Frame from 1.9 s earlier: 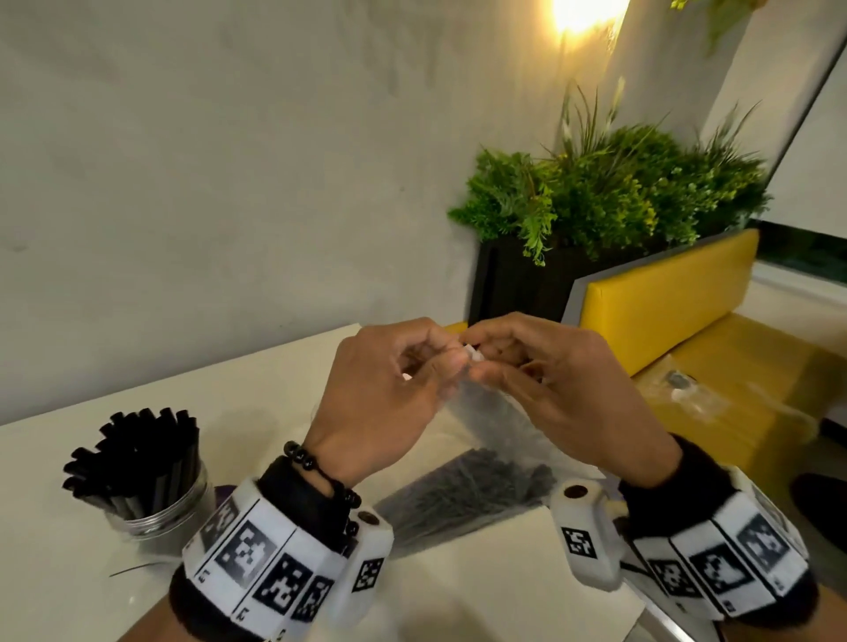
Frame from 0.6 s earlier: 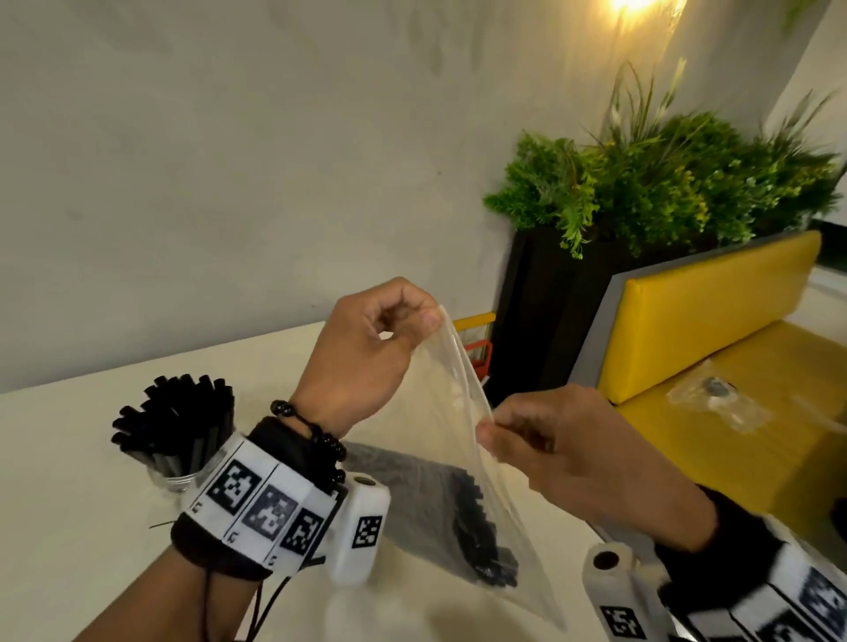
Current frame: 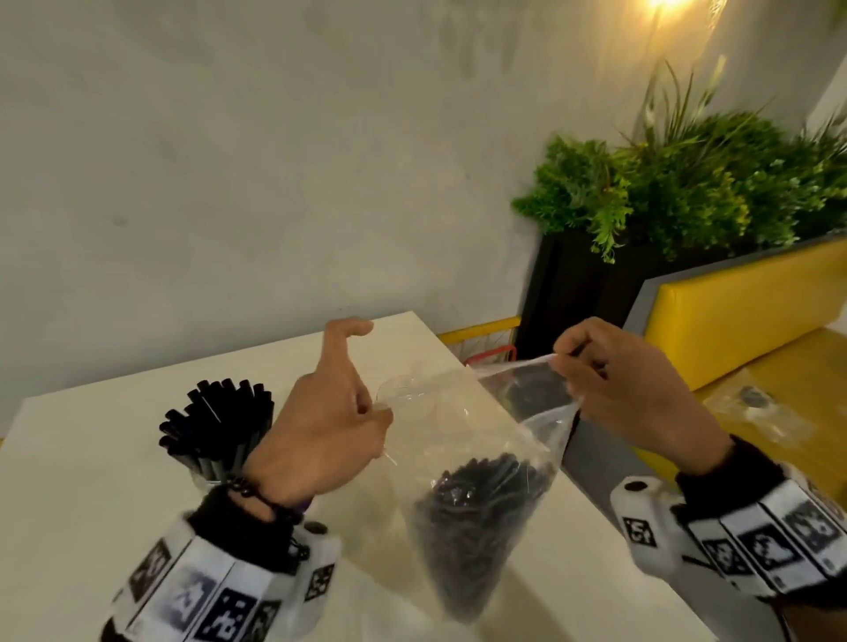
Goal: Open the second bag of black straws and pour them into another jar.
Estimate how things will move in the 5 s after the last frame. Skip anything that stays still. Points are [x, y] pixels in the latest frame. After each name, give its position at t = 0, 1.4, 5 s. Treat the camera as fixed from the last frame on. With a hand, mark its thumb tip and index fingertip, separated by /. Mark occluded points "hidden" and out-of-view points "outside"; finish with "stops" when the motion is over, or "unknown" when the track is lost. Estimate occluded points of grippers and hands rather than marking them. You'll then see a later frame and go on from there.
clear zip bag with white slider: [476, 457] [474, 454] [487, 492]
bundle of thin black straws: [474, 529] [463, 496] [485, 464]
left hand: [386, 408]/[383, 326] [461, 454]/[456, 457] [505, 505]/[464, 443]
right hand: [549, 353]/[555, 360] [466, 480]/[436, 477] unknown

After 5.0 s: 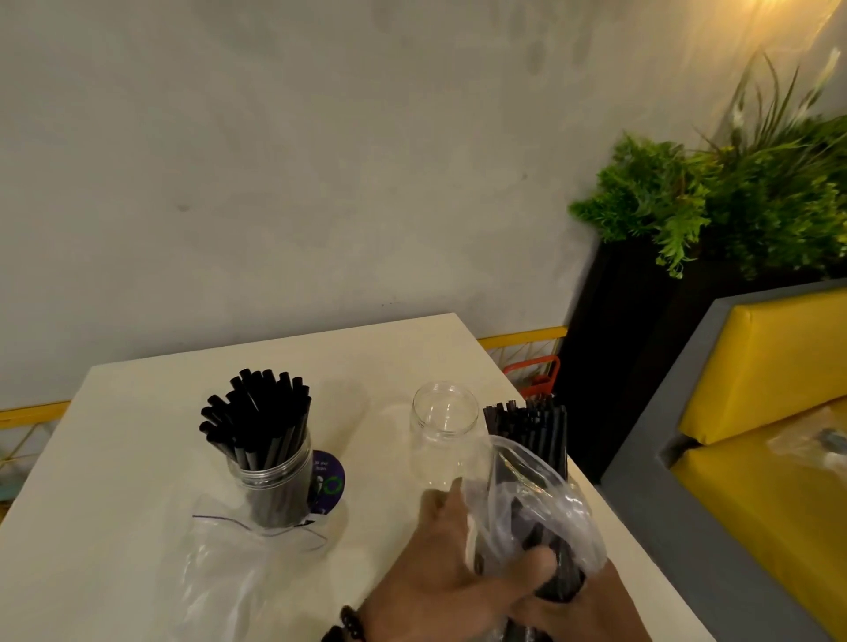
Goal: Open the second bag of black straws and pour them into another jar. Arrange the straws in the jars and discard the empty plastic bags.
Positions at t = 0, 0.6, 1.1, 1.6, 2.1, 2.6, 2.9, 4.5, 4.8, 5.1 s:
clear zip bag with white slider: [529, 529] [563, 521] [580, 516] [593, 500] [578, 521] [538, 478] [545, 402] [512, 621] [404, 640] [404, 640]
bundle of thin black straws: [529, 496] [550, 483] [562, 476] [556, 459] [514, 478] [475, 485] [499, 407] [399, 423] [404, 437] [405, 453]
clear jar: [445, 430] [445, 430] [445, 430] [458, 427] [417, 452] [428, 495] [452, 522] [388, 511] [386, 517] [392, 517]

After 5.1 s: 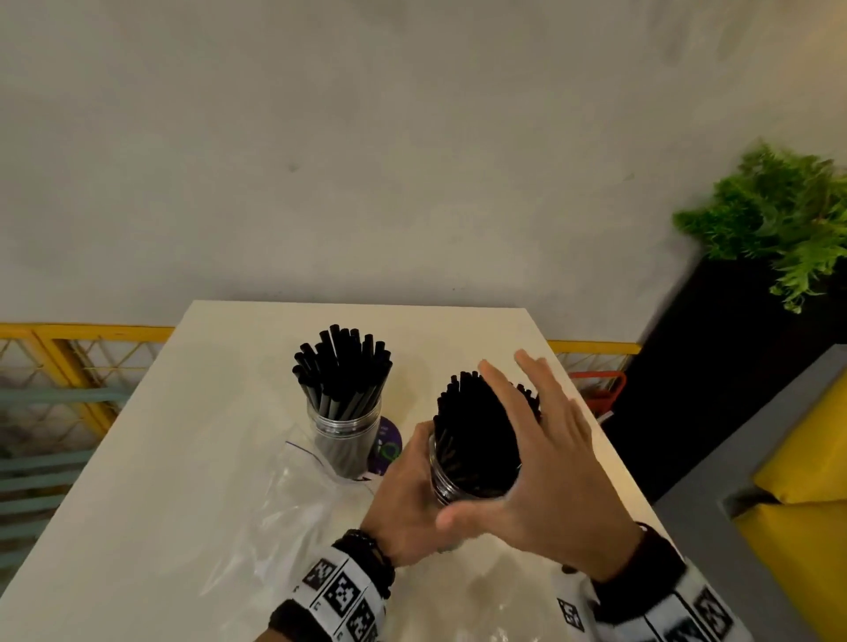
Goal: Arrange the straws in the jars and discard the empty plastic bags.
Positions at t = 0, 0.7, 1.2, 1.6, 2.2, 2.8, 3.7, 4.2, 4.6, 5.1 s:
bundle of thin black straws: [476, 434] [463, 397] [447, 393] [450, 390] [446, 396] [443, 390] [442, 392] [451, 394] [462, 381] [451, 395]
clear jar: [457, 492] [456, 449] stops
left hand: [491, 511]/[458, 426] [476, 455]/[439, 389] [475, 456]/[438, 390] [471, 459]/[438, 389] [470, 459]/[441, 395] [474, 461]/[438, 391] [468, 452]/[434, 388] [474, 450]/[436, 385] [478, 448]/[439, 382] [479, 447]/[432, 384]
right hand: [437, 531]/[479, 365] [446, 358]/[456, 328] [422, 361]/[432, 346] [447, 346]/[461, 348] [426, 412]/[447, 389] [450, 374]/[448, 341] [442, 361]/[439, 332] [449, 355]/[452, 363] [467, 323]/[461, 334] [443, 345]/[452, 354]

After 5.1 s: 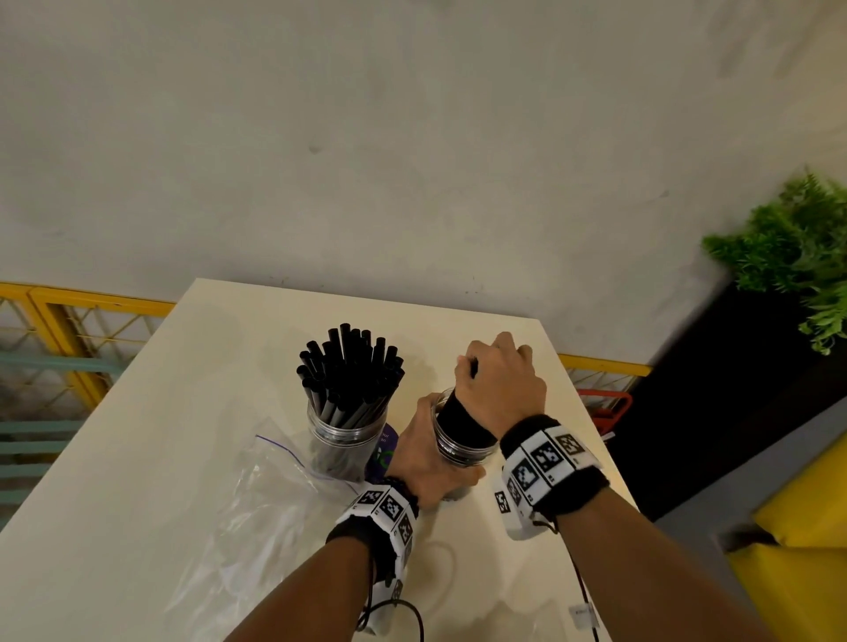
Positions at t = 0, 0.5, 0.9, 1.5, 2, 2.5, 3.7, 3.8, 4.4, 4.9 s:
bundle of thin black straws: [466, 414] [467, 411] [469, 414] [466, 403] [470, 407] [468, 390] stops
bundle of thick black straws: [349, 379] [349, 379] [349, 379] [349, 379] [349, 379] [349, 379] [335, 393] [329, 396] [324, 397] [328, 407]
left hand: [488, 471]/[441, 395] [483, 471]/[448, 395] [488, 470]/[447, 393] [481, 469]/[446, 394] [489, 480]/[440, 383] [434, 423]/[423, 413] [356, 446]/[338, 384] [353, 442]/[335, 381] [357, 444]/[337, 384] [360, 441]/[335, 385]
right hand: [460, 357]/[467, 367] [461, 370]/[461, 364] [465, 359]/[469, 367] [450, 367]/[454, 341] [463, 360]/[460, 347] [462, 320]/[463, 307] [320, 341]/[351, 332] [299, 341]/[309, 314] [306, 369]/[334, 358] [316, 372]/[328, 362]

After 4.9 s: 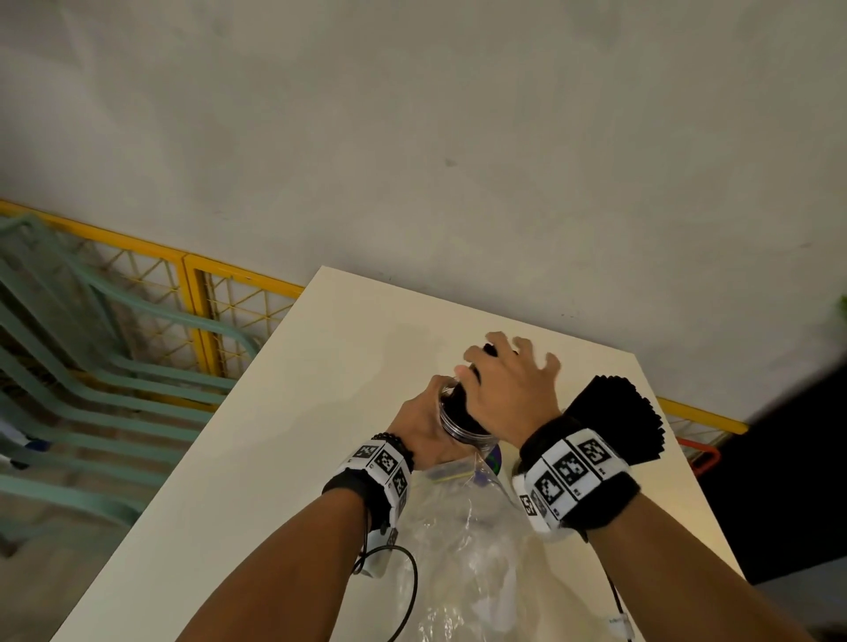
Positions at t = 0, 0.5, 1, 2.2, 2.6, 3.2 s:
bundle of thick black straws: [466, 404] [470, 404] [484, 396] stops
clear zip bag with purple seal: [466, 553] [466, 553] [466, 553] [466, 553] [466, 553] [498, 615]
left hand: [482, 440]/[459, 384] [481, 445]/[457, 383] [488, 451]/[460, 382] [493, 458]/[460, 388] [470, 439]/[416, 355] outside/[502, 545]
right hand: [460, 370]/[464, 362] [461, 367]/[469, 374] [478, 332]/[484, 338] [481, 356]/[483, 341] [562, 392]/[548, 365] outside

